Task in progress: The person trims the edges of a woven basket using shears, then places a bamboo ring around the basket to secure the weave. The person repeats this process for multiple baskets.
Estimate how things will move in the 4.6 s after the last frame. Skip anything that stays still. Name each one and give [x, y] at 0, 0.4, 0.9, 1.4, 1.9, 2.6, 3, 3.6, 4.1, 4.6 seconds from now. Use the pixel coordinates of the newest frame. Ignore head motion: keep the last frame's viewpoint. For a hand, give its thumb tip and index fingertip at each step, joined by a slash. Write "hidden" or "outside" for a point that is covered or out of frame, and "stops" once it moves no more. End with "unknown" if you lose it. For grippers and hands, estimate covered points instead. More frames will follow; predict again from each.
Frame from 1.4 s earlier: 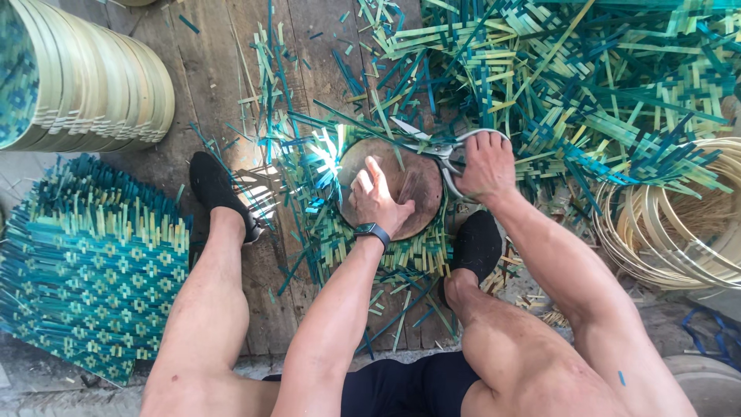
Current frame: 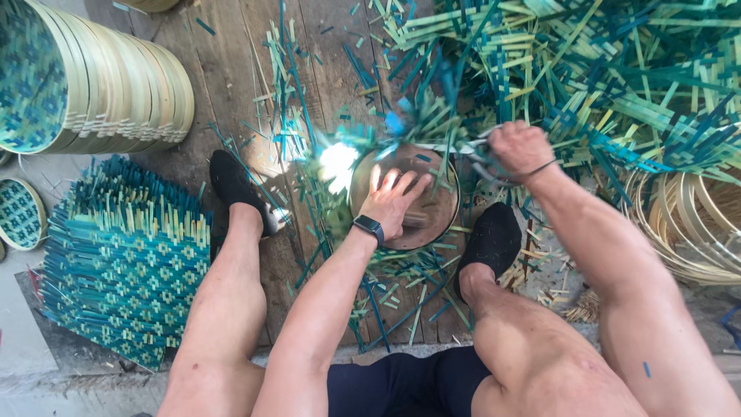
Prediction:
large metal shears: [472, 151] [452, 148] [449, 148] [456, 155] [468, 180] [454, 145] [549, 117] [535, 118] stops
green woven bamboo offcut: [417, 122] [433, 116] [415, 121] [416, 121] [431, 117] [435, 86] [461, 90] [450, 80] stops
left hand: [398, 232]/[428, 176] [398, 230]/[436, 183] [431, 193]/[388, 171] [428, 211]/[400, 168] [426, 221]/[409, 168] [427, 222]/[410, 171] [385, 163]/[369, 118] [387, 124]/[386, 149] [400, 155]/[394, 151] [336, 164]/[340, 161]
right hand: [492, 154]/[501, 140] [482, 159]/[492, 138] [474, 160]/[485, 137] [481, 160]/[490, 134] [469, 180]/[474, 170] [461, 157]/[475, 158] [530, 165]/[573, 143] [415, 169]/[419, 146] [423, 159]/[420, 144] [427, 172]/[431, 137]

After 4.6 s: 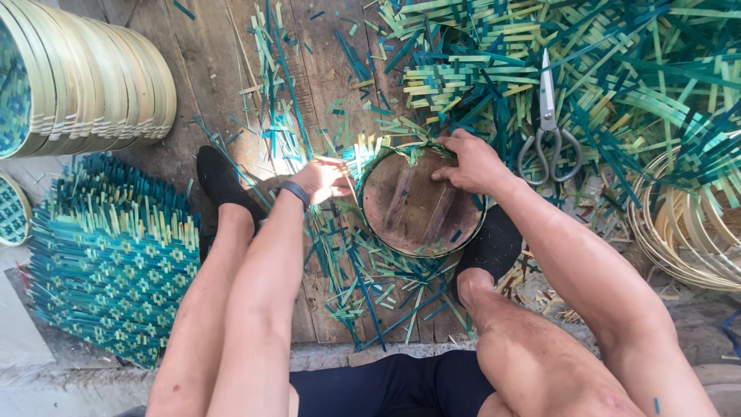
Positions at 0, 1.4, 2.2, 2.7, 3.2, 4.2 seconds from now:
large metal shears: [548, 123] [511, 184] [473, 143] [486, 143] [479, 147] [469, 146]
round basket with wooden disc inside: [421, 199] [404, 185] [408, 188] [404, 192] [401, 193] [401, 201]
left hand: [340, 164]/[344, 161] [427, 209]/[385, 166] [420, 221]/[391, 164] [413, 225]/[402, 165] [434, 222]/[417, 169] [409, 248]/[433, 201]
right hand: [435, 177]/[440, 139] [513, 198]/[540, 179] [501, 150]/[514, 137] [509, 148]/[520, 134] [505, 157]/[513, 139] [499, 153]/[502, 143]

